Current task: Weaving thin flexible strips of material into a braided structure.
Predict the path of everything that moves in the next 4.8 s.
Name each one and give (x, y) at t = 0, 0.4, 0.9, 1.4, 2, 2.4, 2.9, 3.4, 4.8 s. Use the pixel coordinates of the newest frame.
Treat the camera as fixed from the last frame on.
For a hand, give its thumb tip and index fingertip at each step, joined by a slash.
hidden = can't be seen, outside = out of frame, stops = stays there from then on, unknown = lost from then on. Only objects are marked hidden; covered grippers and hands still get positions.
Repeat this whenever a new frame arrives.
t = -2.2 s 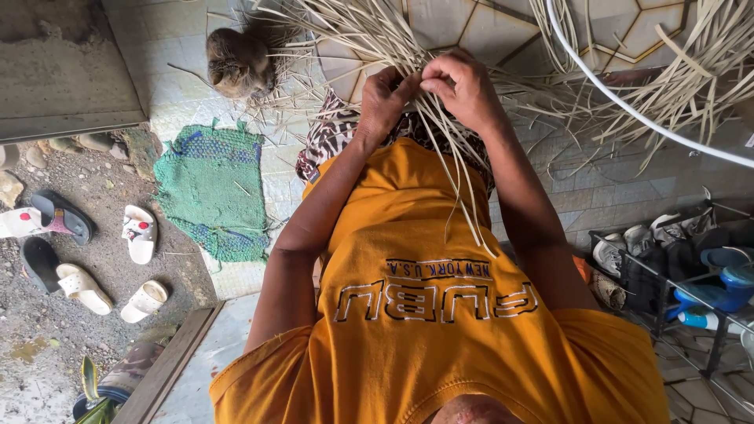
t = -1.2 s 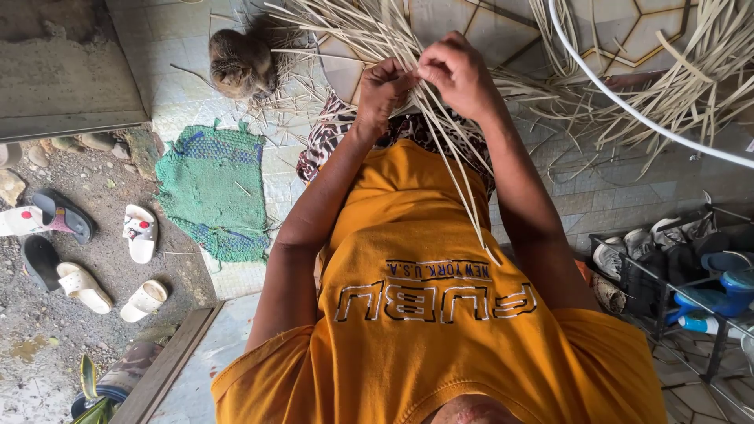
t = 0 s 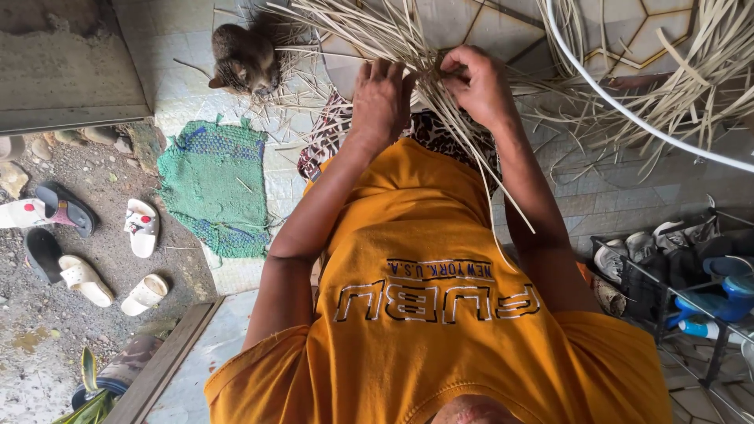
left hand: (416, 74)/(403, 71) (416, 86)/(411, 101) (416, 91)/(421, 97) (420, 93)/(424, 89) (417, 87)/(422, 83) (424, 93)/(425, 82) (424, 82)/(428, 87) (428, 79)/(439, 79) (427, 76)/(427, 89)
right hand: (446, 83)/(444, 67) (442, 92)/(448, 77) (444, 92)/(441, 73) (425, 83)/(427, 82) (433, 93)/(427, 91) (430, 80)/(424, 75) (438, 79)/(434, 77) (435, 69)/(439, 67) (439, 81)/(433, 78)

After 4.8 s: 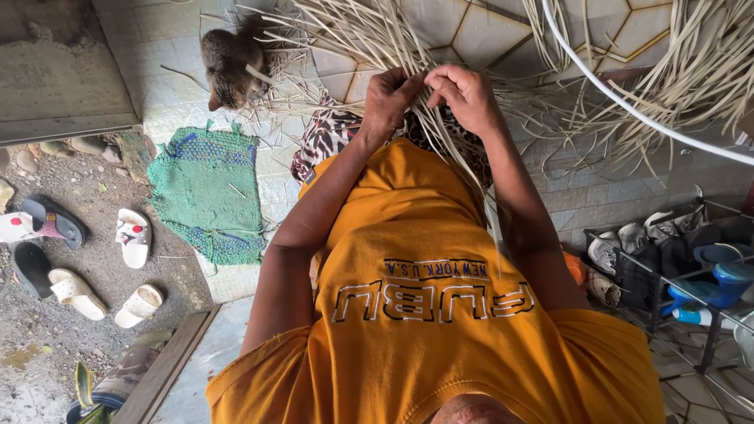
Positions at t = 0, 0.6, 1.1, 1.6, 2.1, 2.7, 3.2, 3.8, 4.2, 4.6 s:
left hand: (419, 79)/(420, 92) (419, 78)/(417, 78) (421, 80)/(417, 87) (421, 80)/(417, 81) (418, 79)/(414, 76) (397, 126)/(379, 135) (417, 87)/(415, 93) (422, 104)/(426, 104) (420, 102)/(423, 103) (408, 99)/(416, 94)
right hand: (431, 84)/(425, 81) (429, 75)/(420, 60) (429, 92)/(430, 84) (442, 81)/(424, 68) (425, 83)/(427, 79) (450, 74)/(448, 59) (447, 101)/(440, 69) (425, 90)/(424, 89) (425, 85)/(426, 86) (421, 84)/(424, 89)

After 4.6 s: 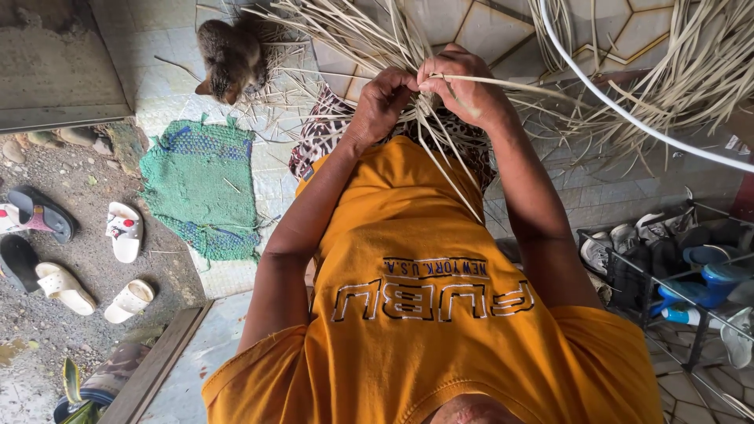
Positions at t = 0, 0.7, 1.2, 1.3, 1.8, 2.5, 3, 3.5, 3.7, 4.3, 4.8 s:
partly woven bundle of straw strips: (422, 85) (422, 78) (425, 75) (422, 75) (422, 77) (423, 76) (427, 83) (427, 78) (426, 69) (438, 48) (441, 34)
left hand: (408, 95)/(417, 91) (419, 81)/(426, 92) (423, 88)/(432, 86) (422, 87)/(431, 89) (424, 89)/(424, 91) (424, 79)/(424, 92) (427, 86)/(430, 90) (430, 72)/(419, 89) (432, 68)/(430, 75) (419, 36)/(419, 27) outside
right hand: (421, 80)/(424, 85) (432, 89)/(426, 89) (427, 77)/(431, 75) (425, 81)/(430, 80) (423, 72)/(424, 67) (436, 77)/(431, 75) (437, 88)/(444, 82) (426, 96)/(450, 43) (400, 119)/(442, 35) (447, 72)/(474, 14) (456, 58)/(470, 18)

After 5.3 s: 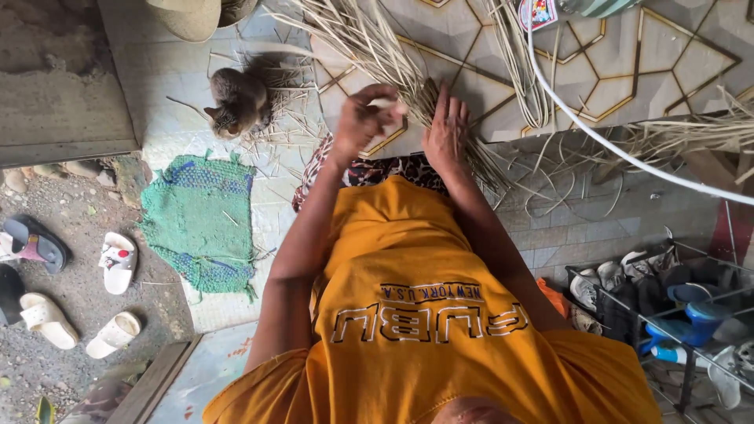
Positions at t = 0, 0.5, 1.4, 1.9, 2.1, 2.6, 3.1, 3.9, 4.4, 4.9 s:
partly woven bundle of straw strips: (417, 97) (415, 104) (412, 100) (411, 95) (413, 95) (414, 98) (418, 97) (426, 112) (431, 86) (414, 75)
small folded bunch of straw strips: (521, 68) (521, 68) (521, 68) (521, 68) (521, 68) (521, 68) (505, 3) (366, 48) (235, 81) (240, 47)
left hand: (399, 120)/(394, 91) (403, 94)/(404, 105) (401, 101)/(401, 112) (400, 101)/(399, 112) (401, 101)/(401, 114) (403, 104)/(402, 117) (407, 104)/(404, 118) (418, 108)/(411, 124) (403, 117)/(407, 102) (409, 117)/(412, 108)
right hand: (427, 126)/(444, 82) (407, 140)/(434, 82) (564, 80)/(564, 82) (616, 58)/(619, 55) (625, 37)/(629, 37) (493, 51)/(537, 25) (514, 40)/(530, 34) outside (221, 78)/(217, 83) outside

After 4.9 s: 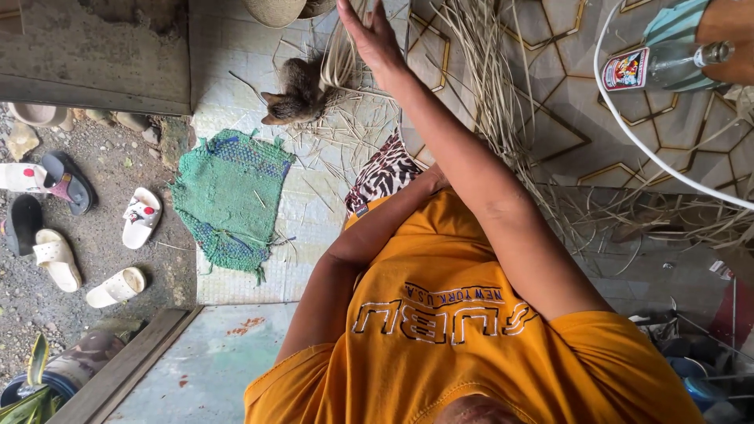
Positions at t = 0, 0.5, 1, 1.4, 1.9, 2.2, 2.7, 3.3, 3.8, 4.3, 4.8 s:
partly woven bundle of straw strips: (492, 118) (499, 140) (512, 150) (514, 145) (508, 138) (509, 139) (508, 139) (506, 145) (510, 145) (510, 139) (506, 134)
small folded bunch of straw strips: (339, 53) (364, 69) stops
left hand: (477, 154)/(482, 147) (493, 149)/(497, 146) (508, 151)/(491, 159) (508, 143)/(494, 145) (506, 142)/(504, 126) (502, 139)/(502, 129) (505, 134)/(493, 141) (492, 133)/(491, 133) (490, 148)/(491, 145) (495, 136)/(485, 134) (486, 138)/(485, 139)
right hand: (342, 6)/outside (478, 51)/(471, 38) (517, 164)/(521, 151) (527, 142)/(522, 132) (520, 132)/(516, 131) (528, 131)/(522, 127) (520, 133)/(518, 130) (448, 174)/(441, 169) (534, 141)/(537, 143) (502, 157)/(530, 128) (506, 151)/(515, 131)

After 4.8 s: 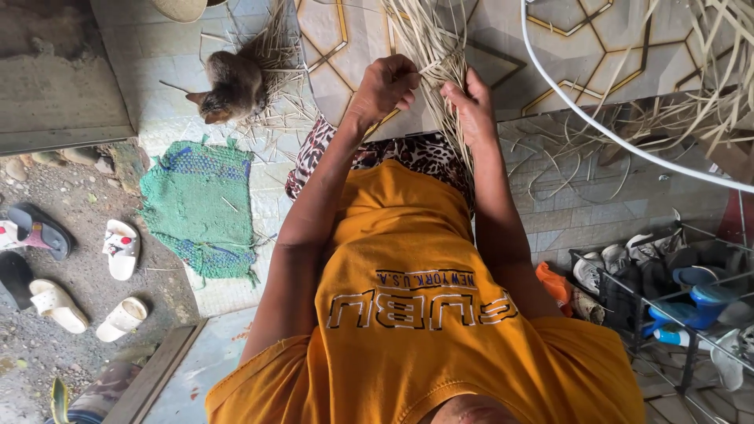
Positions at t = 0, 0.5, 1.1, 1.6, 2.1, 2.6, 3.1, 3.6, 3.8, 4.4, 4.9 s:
partly woven bundle of straw strips: (441, 71) (433, 75) (439, 77) (430, 79) (430, 79) (432, 76) (429, 79) (427, 77) (426, 77) (429, 77) (427, 71)
right hand: (446, 89)/(453, 64) (435, 90)/(436, 71) (452, 80)/(488, 40) (437, 71)/(434, 72) (438, 70)/(434, 73) (432, 74)/(424, 65) (428, 87)/(427, 90) (429, 86)/(425, 86) (428, 85)/(424, 81) (429, 72)/(422, 55) (433, 74)/(426, 71)

